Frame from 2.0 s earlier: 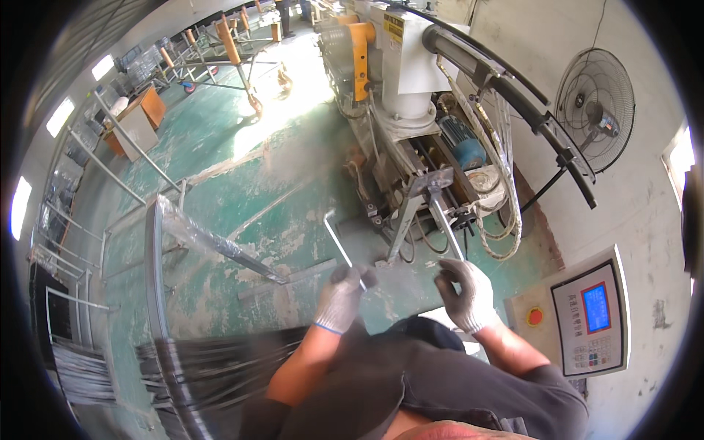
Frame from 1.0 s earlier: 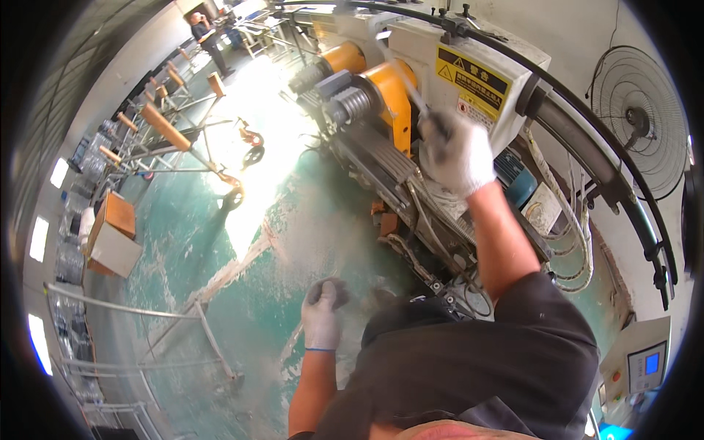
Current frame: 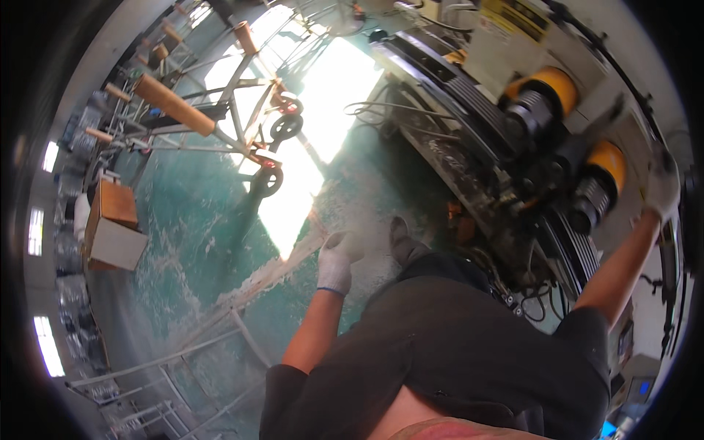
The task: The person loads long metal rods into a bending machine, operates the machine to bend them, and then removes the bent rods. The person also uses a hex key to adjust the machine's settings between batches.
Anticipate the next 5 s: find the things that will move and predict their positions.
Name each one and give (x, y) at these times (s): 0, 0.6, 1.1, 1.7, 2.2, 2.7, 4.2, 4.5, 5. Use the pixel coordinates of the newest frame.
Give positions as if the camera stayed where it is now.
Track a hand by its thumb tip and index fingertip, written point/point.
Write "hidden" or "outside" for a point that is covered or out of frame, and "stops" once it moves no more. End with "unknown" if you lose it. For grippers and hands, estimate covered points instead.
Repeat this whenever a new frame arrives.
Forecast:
bundle of black metal rods: hidden hidden (197, 104) (193, 105) (208, 98) (239, 112) (479, 116) (491, 125) (495, 132)
left hand: (350, 233)/(353, 233) (255, 130)/(258, 131) (212, 147)/(215, 147) (206, 142)/(210, 145) (229, 104)/(232, 107) (255, 105)/(257, 104) (384, 38)/(388, 36) (404, 45)/(413, 51) (386, 36)/(394, 41)
right hand: (653, 144)/(655, 145) (290, 91)/(293, 90) (233, 100)/(238, 93) (224, 113)/(232, 112) (252, 98)/(263, 102) (365, 138)/(372, 133) (555, 209)/(557, 209) (561, 196)/(558, 190) (560, 205)/(555, 199)

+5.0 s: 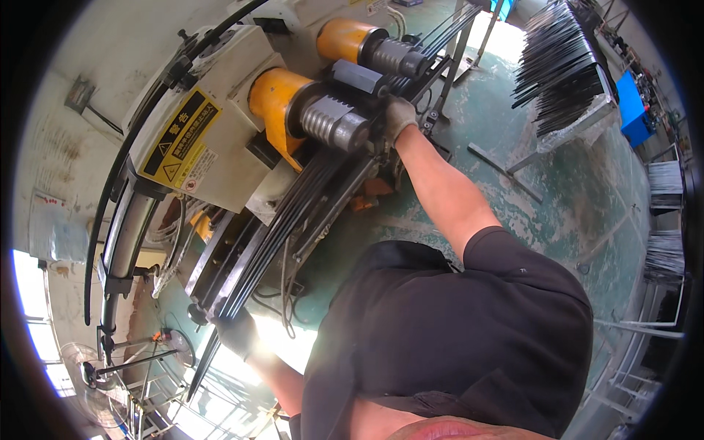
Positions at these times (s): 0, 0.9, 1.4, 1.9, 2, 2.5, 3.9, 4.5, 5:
bundle of black metal rods: (328, 167) (334, 165) (326, 167) (319, 172) (312, 180) (308, 191) (309, 188) (331, 171) (332, 183)
left hand: (221, 306)/(223, 296) (232, 294)/(222, 293) (232, 275)/(233, 262) (211, 323)/(210, 303) (204, 332)/(200, 315) (191, 382)/(189, 372) (182, 368)/(184, 362) (185, 380)/(181, 369) (204, 383)/(208, 368)
right hand: (382, 92)/(375, 98) (373, 103)/(372, 104) (382, 101)/(375, 104) (433, 148)/(428, 156) (441, 172)/(439, 182) (433, 220)/(441, 225) (428, 246)/(435, 246) (414, 256)/(421, 261) (404, 237)/(411, 236)

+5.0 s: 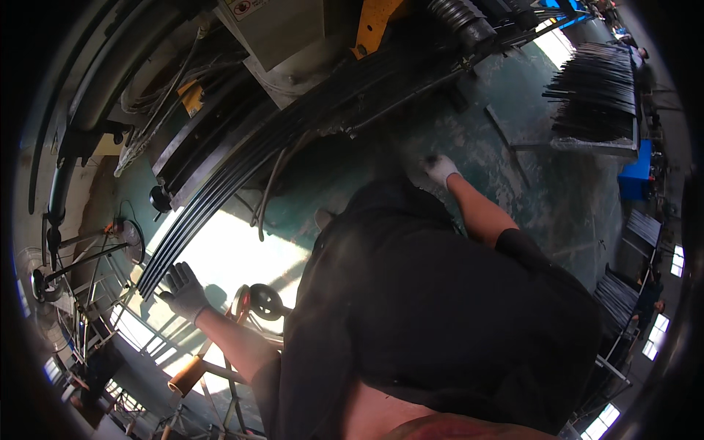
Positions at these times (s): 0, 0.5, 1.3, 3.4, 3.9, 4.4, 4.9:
bundle of black metal rods: (380, 71) (380, 71) (380, 71) (380, 71) (380, 71) (380, 71) (447, 41)
left hand: (160, 294)/(167, 272) (321, 179)/(319, 178) (330, 197)/(326, 195) (306, 64)/(292, 39) outside unknown
right hand: (421, 162)/(424, 164) (434, 113)/(430, 117) (440, 146)/(433, 145) unknown

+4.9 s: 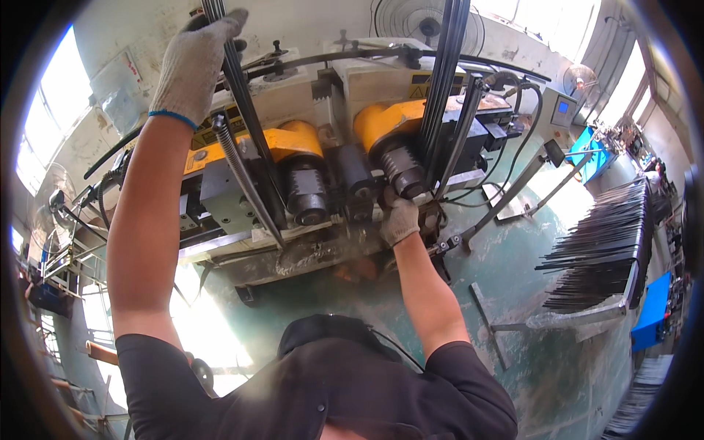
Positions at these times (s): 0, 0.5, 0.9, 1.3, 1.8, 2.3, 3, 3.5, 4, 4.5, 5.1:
bundle of black metal rods: (359, 211) (364, 209) (357, 209) (354, 212) (369, 228) (519, 344) (623, 312) (643, 289) (610, 303) hidden hidden
single U-shaped black metal rod: hidden hidden hidden hidden hidden hidden hidden hidden hidden (399, 438) outside
left hand: (243, 15)/(244, 23) (249, 42)/(244, 34) (240, 43)/(236, 36) (229, 46)/(224, 45) (221, 48)/(208, 46) (289, 267)/(297, 254) (496, 333)/(496, 331) (467, 350)/(467, 348) (437, 398)/(433, 392) outside outside
right hand: (387, 194)/(388, 186) (379, 192)/(385, 173) (372, 190)/(375, 174) (366, 198)/(365, 184) (388, 203)/(387, 194) (542, 316)/(535, 320) (631, 291)/(633, 292) (633, 288)/(636, 271) (621, 296)/(621, 286) (408, 430)/(406, 420) outside

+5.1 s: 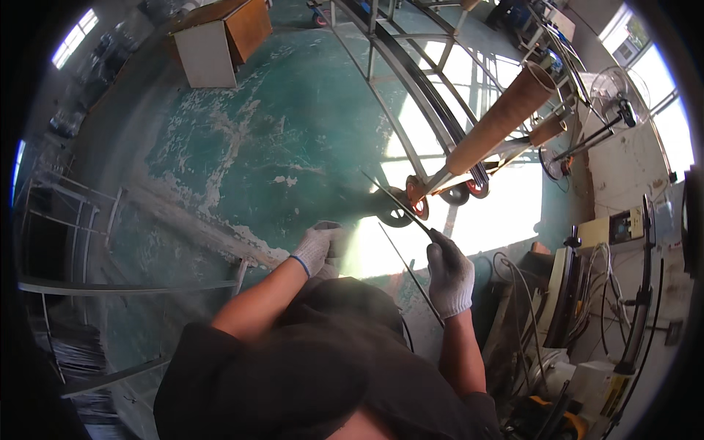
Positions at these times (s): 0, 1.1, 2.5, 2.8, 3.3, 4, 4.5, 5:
single U-shaped black metal rod: (440, 258) (299, 67) (253, 14) (243, 16) (240, 16) (239, 17) (239, 17) outside
left hand: (341, 229)/(342, 230) (260, 63)/(257, 63) (232, 19)/(228, 23) (225, 23)/(221, 25) (233, 21)/(232, 22) (234, 22)/(232, 23) (237, 20)/(233, 23) outside
right hand: (432, 247)/(436, 233) (329, 41)/(328, 43) (264, 3)/(264, 5) (251, 5)/(251, 7) (245, 10)/(245, 9) (245, 12)/(245, 12) (244, 11)/(246, 11) outside

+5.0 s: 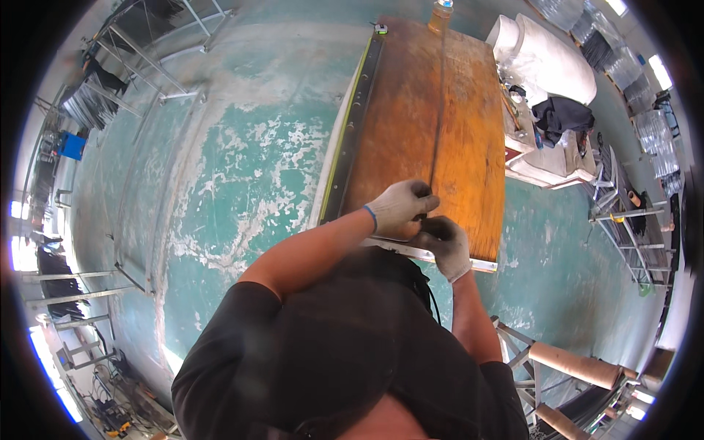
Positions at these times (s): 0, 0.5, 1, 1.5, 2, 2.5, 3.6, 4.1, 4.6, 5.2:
single U-shaped black metal rod: (421, 223) (377, 229) (396, 234) (386, 238) (390, 240) (394, 241) (140, 298) (104, 330) (91, 344) (78, 340)
left hand: (426, 213)/(429, 201) (371, 169)/(380, 156) (357, 215)/(360, 202) (364, 239)/(361, 235) (365, 238)/(361, 235) (352, 235)/(353, 230) (164, 318)/(162, 313) (118, 349)/(115, 347) (95, 358)/(90, 358) (102, 360)/(103, 361)
right hand: (426, 233)/(426, 227) (407, 204)/(404, 202) (443, 218)/(447, 214) (405, 245)/(406, 242) (418, 238)/(421, 232) (439, 229)/(438, 219) (113, 258)/(112, 261) (91, 310)/(88, 298) (90, 330)/(90, 329) (76, 329)/(76, 328)

